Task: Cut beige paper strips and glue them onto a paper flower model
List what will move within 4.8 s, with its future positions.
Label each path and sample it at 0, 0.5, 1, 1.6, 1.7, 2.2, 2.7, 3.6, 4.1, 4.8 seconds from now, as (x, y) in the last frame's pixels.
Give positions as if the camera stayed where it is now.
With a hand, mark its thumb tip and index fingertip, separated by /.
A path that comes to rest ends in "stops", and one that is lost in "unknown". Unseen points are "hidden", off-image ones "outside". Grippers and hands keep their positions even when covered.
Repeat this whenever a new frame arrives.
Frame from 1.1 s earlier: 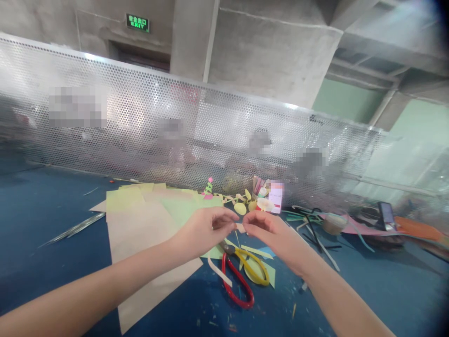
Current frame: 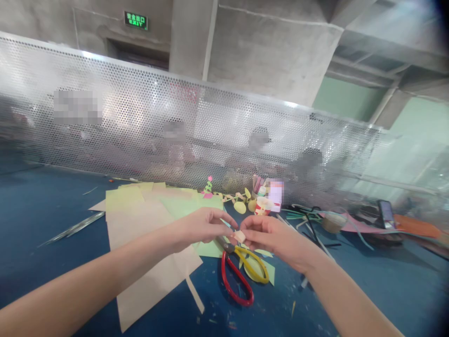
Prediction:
beige paper strip: (190, 283) (187, 285) (183, 283) (175, 289) (175, 289) (173, 289) (174, 287) (170, 283) (170, 280) (173, 262)
left hand: (237, 234)/(239, 232) (235, 245)/(238, 237) (236, 237)/(236, 237) (238, 239)/(232, 246) (237, 237)/(232, 245) (241, 238)/(235, 246) (238, 231)/(236, 241) (238, 237)/(234, 241) (236, 223)/(234, 232) (234, 218)/(230, 221)
right hand: (241, 233)/(242, 237) (239, 239)/(239, 242) (239, 233)/(242, 239) (239, 232)/(241, 237) (239, 232)/(241, 237) (236, 232)/(238, 238) (241, 224)/(243, 227) (237, 226)/(237, 229) (240, 215)/(236, 217) (230, 228)/(231, 220)

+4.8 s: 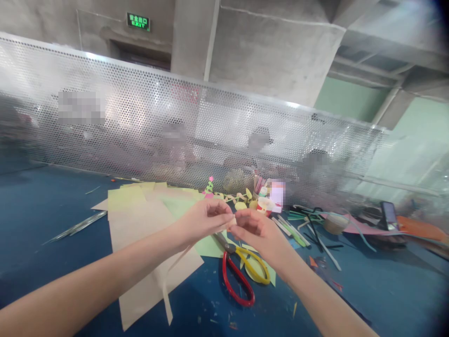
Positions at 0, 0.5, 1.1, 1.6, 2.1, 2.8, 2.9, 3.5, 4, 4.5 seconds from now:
beige paper strip: (175, 261) (187, 260) (191, 265) (191, 265) (185, 258) (171, 279) (170, 279) (171, 280) (175, 264) (164, 278)
left hand: (236, 218)/(232, 220) (236, 217)/(231, 221) (239, 226)/(237, 221) (232, 234)/(234, 230) (235, 229)/(237, 227) (238, 232)/(236, 226) (237, 230)/(236, 225) (237, 226)/(238, 225) (240, 227)/(239, 231) (238, 233)/(236, 232)
right hand: (232, 227)/(233, 220) (233, 221)/(236, 222) (239, 220)/(241, 223) (238, 220)/(240, 224) (238, 218)/(241, 222) (237, 220)/(240, 224) (238, 219)/(241, 224) (240, 213)/(243, 218) (238, 220)/(239, 223) (236, 221)/(237, 226)

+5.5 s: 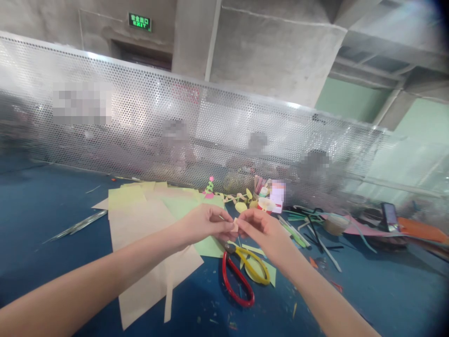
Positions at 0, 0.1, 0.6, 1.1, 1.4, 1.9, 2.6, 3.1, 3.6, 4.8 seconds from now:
beige paper strip: (170, 279) (169, 279) (169, 279) (194, 263) (183, 256) (191, 263) (187, 256) (190, 257) (185, 256) (227, 268)
left hand: (240, 227)/(238, 231) (240, 225)/(240, 233) (237, 234)/(237, 234) (239, 222)/(241, 237) (239, 231)/(239, 238) (237, 228)/(238, 234) (240, 226)/(241, 233) (240, 227)/(240, 234) (237, 223)/(236, 229) (236, 218)/(241, 220)

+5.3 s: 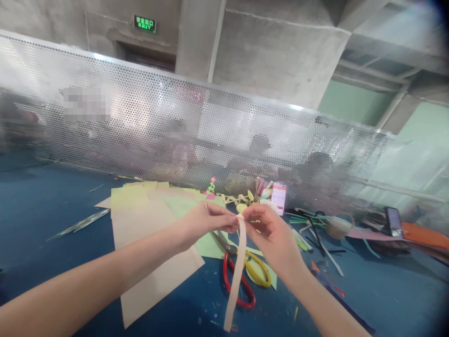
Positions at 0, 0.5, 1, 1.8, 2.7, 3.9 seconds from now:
beige paper strip: (238, 271) (246, 266) (247, 275) (256, 277) (233, 221) (237, 232)
left hand: (240, 220)/(243, 224) (242, 229)/(242, 227) (238, 232)/(239, 237) (242, 228)/(240, 231) (236, 219)/(235, 223) (239, 221)/(241, 222)
right hand: (243, 222)/(245, 216) (242, 222)/(242, 222) (238, 226)/(237, 229) (242, 218)/(240, 231) (241, 221)/(237, 218) (243, 218)/(241, 220)

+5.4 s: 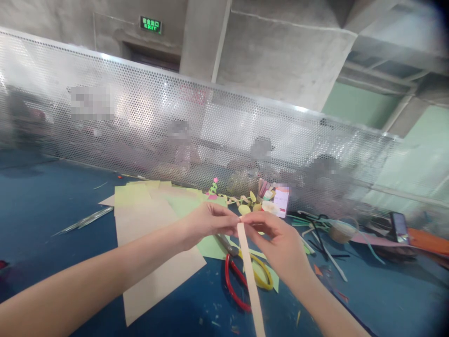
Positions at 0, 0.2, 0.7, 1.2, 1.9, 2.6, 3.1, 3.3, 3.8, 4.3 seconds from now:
beige paper strip: (250, 277) (248, 276) (238, 276) (255, 276) (242, 224) (240, 204) (241, 226) (223, 236) (229, 239) (223, 255)

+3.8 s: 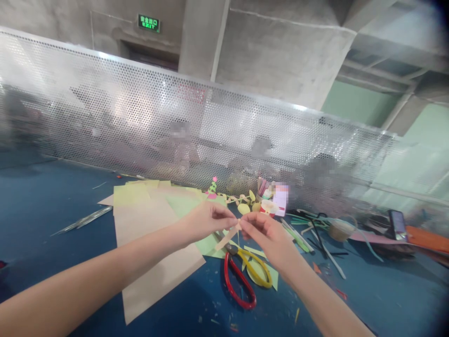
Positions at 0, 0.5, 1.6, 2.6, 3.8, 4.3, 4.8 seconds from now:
beige paper strip: (227, 238) (221, 253) (224, 270) (215, 260) (247, 191) (243, 196) (238, 221)

